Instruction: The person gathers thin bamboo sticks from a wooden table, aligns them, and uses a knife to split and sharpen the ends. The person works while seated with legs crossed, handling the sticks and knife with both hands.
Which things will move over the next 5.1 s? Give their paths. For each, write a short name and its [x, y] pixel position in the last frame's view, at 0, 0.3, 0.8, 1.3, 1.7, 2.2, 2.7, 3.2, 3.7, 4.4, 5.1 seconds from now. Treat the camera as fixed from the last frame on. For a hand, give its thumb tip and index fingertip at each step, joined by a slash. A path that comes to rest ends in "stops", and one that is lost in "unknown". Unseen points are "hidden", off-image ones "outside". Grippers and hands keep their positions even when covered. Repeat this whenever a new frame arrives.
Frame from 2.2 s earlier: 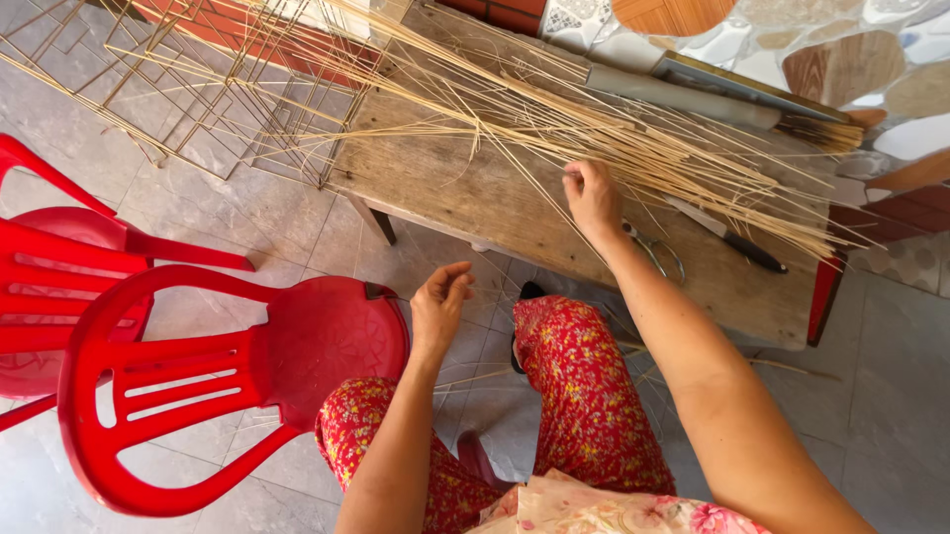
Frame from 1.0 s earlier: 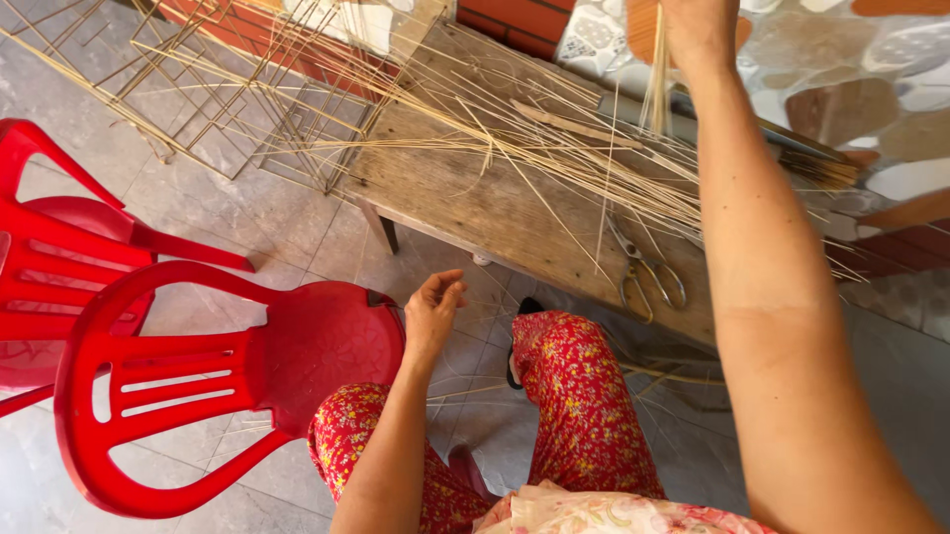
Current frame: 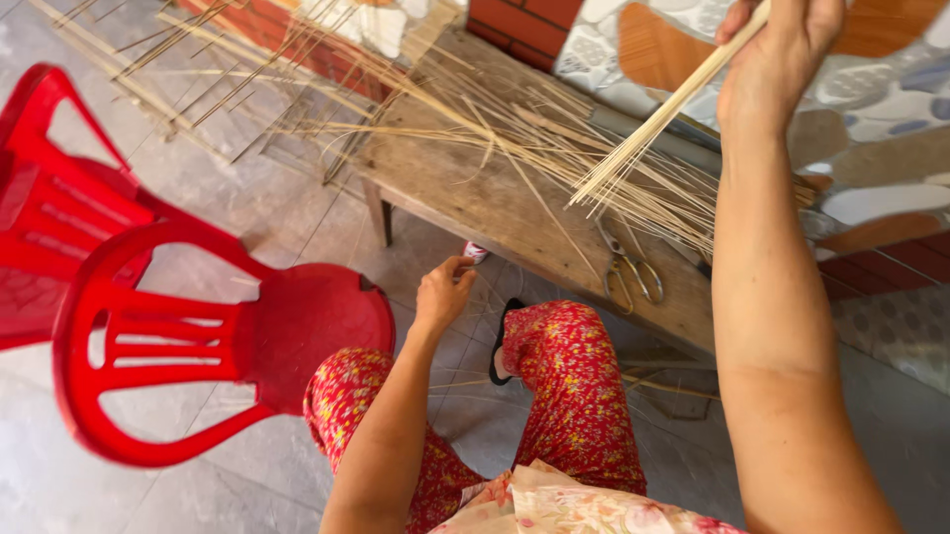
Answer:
bundle of thin bamboo sticks: [705, 74] [624, 76] [543, 118] [560, 131] [559, 159] [531, 206] [543, 245] [539, 249] [549, 246] [545, 254] [546, 255]
left hand: [472, 272]/[469, 260] [475, 266]/[470, 255] [477, 242]/[473, 220] [479, 262]/[489, 272] [487, 270]/[493, 288] [504, 306]/[512, 311] [500, 320]/[506, 322] [503, 325]/[502, 325] [505, 328]/[503, 326] [503, 322]/[502, 324] [495, 319]/[500, 323]
right hand: outside [575, 107]/[560, 116] [512, 164]/[501, 161] [533, 150]/[522, 146] [494, 241]/[484, 237] [506, 292]/[506, 289] [536, 287]/[526, 289] [545, 289]/[536, 289] [528, 279]/[525, 278] stops

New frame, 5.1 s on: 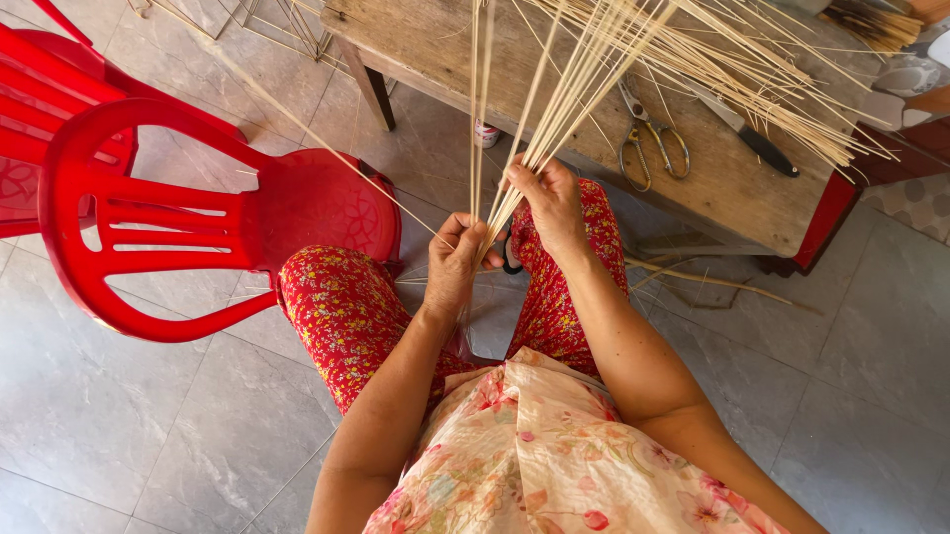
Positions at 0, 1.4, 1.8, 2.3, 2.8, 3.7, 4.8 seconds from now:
bundle of thin bamboo sticks: [534, 141] [494, 156] [468, 146] [503, 151] [505, 153] [456, 152] [362, 117]
left hand: [477, 222]/[484, 227] [493, 144]/[485, 110] [472, 167]/[493, 166] [495, 189]/[520, 205] [494, 191]/[516, 205] [460, 180]/[473, 198] [383, 164]/[406, 171]
right hand: [514, 170]/[509, 169] [498, 193]/[488, 187] [511, 211]/[505, 207] [511, 154]/[517, 148] [512, 160]/[519, 161] [480, 192]/[481, 190] [628, 181]/[637, 163]

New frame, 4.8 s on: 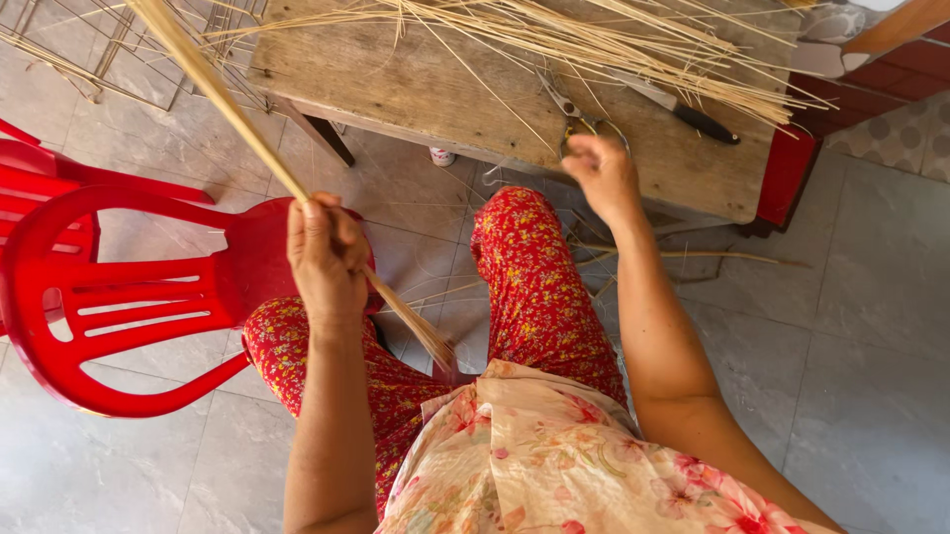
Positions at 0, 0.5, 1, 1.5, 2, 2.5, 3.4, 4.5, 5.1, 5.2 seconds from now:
bundle of thin bamboo sticks: [275, 166] [252, 174] [285, 130] [300, 112] [306, 112] [319, 93] [349, 64] [392, 50] [388, 120] [388, 126]
metal scissors: [576, 119] [576, 127] [650, 144] [702, 39] [728, 73] [623, 80] stops
loose pile of bamboo strips: [572, 37] [572, 37] [572, 37] [553, 25] [555, 31] [516, 33] stops
left hand: [307, 205]/[333, 206] [293, 212]/[319, 206] [326, 185]/[352, 184] [350, 182]/[369, 180] [355, 187]/[375, 185] [369, 194]/[392, 197] [380, 189]/[403, 197] [425, 167]/[441, 169] [410, 191]/[420, 182] [408, 197]/[415, 186]
right hand: [565, 162]/[570, 143] [591, 163]/[599, 139] [640, 142]/[643, 118] [696, 43]/[697, 36] [724, 82]/[720, 63] [652, 38]/[651, 15] unknown

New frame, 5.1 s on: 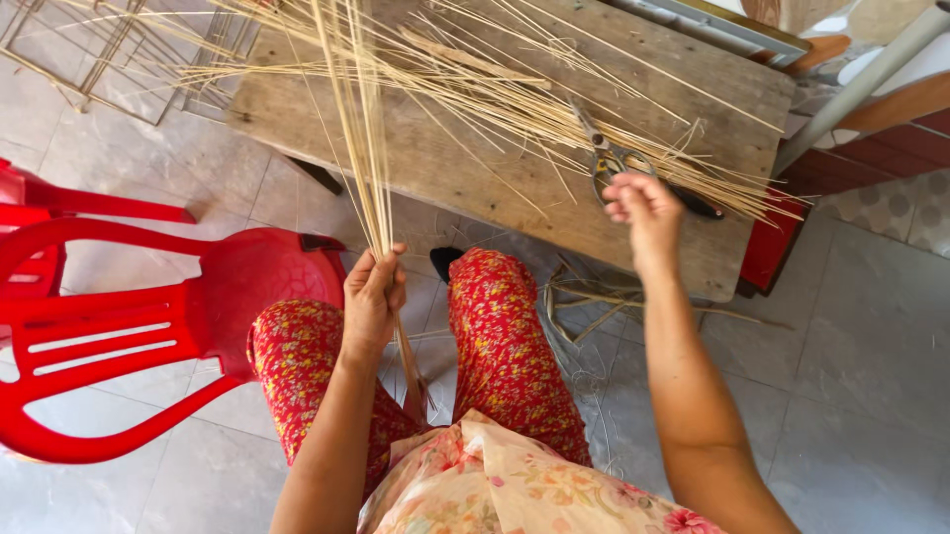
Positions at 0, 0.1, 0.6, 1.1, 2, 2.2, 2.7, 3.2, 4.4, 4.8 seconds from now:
bundle of thin bamboo sticks: [371, 185] [371, 191] [367, 189] [386, 181] [376, 184] [350, 194] [303, 213] [308, 211] [340, 210] [340, 211]
black-handled knife: [680, 194] [680, 194] [680, 194] [680, 194] [680, 194] [680, 194] [680, 194] [680, 194] [685, 186] [745, 209]
left hand: [389, 255]/[399, 247] [386, 261]/[394, 249] [390, 279]/[396, 265] [396, 276]/[403, 261] [389, 275]/[397, 261] [375, 270]/[383, 259] [344, 260]/[350, 247] [347, 261]/[356, 251] [373, 267]/[376, 264] [375, 267]/[376, 264]
right hand: [627, 185]/[619, 175] [576, 193]/[566, 184] [389, 125]/[380, 97] [392, 94]/[405, 44] [531, 30]/[542, 20] outside [810, 174]/[818, 174] [682, 183]/[688, 178] [690, 206]/[704, 185] [705, 213]/[708, 210]

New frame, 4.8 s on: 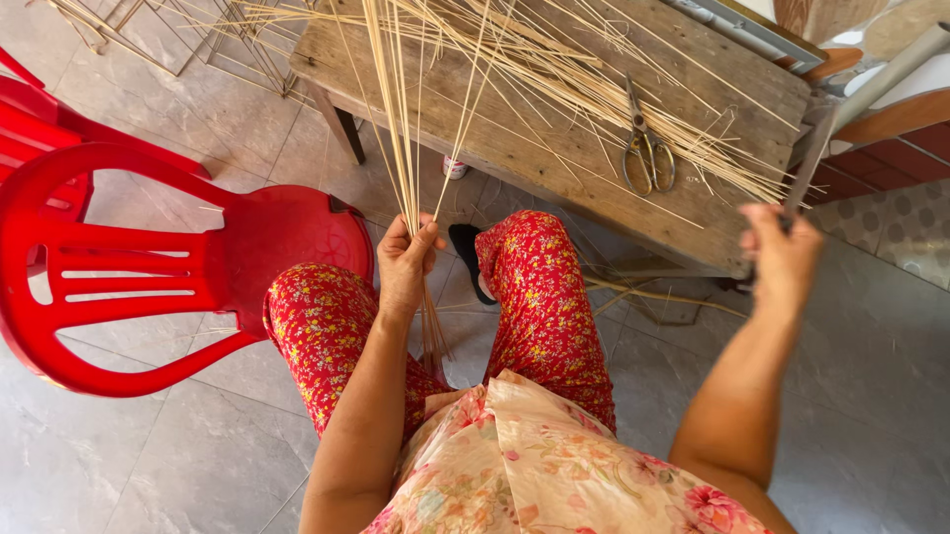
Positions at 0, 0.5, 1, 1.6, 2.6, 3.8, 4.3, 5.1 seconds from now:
bundle of thin bamboo sticks: [405, 163] [430, 153] [437, 155] [433, 158] [400, 157] [116, 169] [527, 143] [442, 155]
black-handled knife: [790, 208] [645, 99] [606, 87] [625, 97] [611, 122] [869, 126] [649, 140] [624, 163]
single thin bamboo stick: hidden [535, 107] [538, 106] [549, 99] [558, 130] [699, 144] [602, 63] [540, 75]
left hand: [431, 225]/[431, 222] [444, 236]/[445, 234] [448, 238]/[448, 236] [433, 231]/[448, 231] [421, 209]/[425, 210] [219, 192]/[237, 174] [549, 167]/[559, 140] [496, 170]/[498, 161]
right hand: [749, 210]/[750, 208] [612, 86]/[611, 69] [567, 78]/[567, 91] [589, 89]/[583, 93] [579, 114]/[572, 122] [882, 72]/[866, 78] [617, 135]/[604, 138] [628, 183]/[583, 151]

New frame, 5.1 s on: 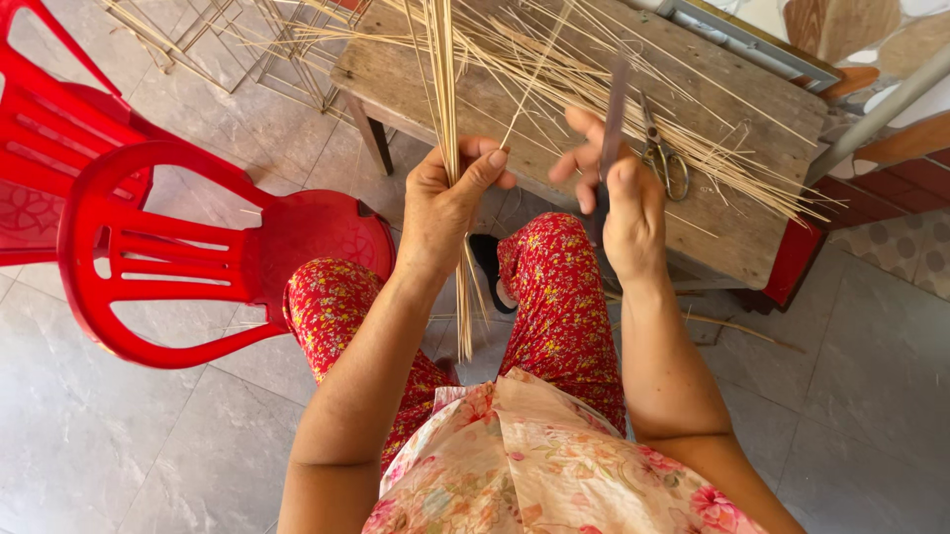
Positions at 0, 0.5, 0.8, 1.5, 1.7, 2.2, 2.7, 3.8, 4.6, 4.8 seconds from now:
bundle of thin bamboo sticks: [448, 141] [453, 158] [451, 161] [459, 163] [453, 164] [454, 164] [449, 161] [511, 145] [421, 127] [453, 87]
black-handled knife: [610, 148] [522, 187] [524, 179] [521, 181] [561, 186] [517, 185] [616, 153] [569, 145] [473, 207] [488, 182]
single thin bamboo stick: [537, 71] [558, 89] [535, 89] [548, 95] [543, 97] [524, 91] [494, 92] [549, 101] hidden hidden
left hand: [496, 156]/[499, 149] [495, 191]/[497, 184] [492, 193]/[494, 188] [498, 196]/[499, 192] [491, 194]/[494, 190] [492, 191]/[495, 189] [487, 189]/[492, 183] [513, 205]/[531, 205] [347, 162]/[324, 138] [178, 215]/[114, 200]
right hand: [611, 164]/[573, 137] [515, 209]/[535, 137] [525, 196]/[527, 147] [523, 202]/[526, 154] [549, 188]/[559, 129] [515, 204]/[519, 154] [623, 145]/[622, 107] [540, 144]/[529, 145] [454, 217]/[453, 231] [466, 177]/[463, 187]

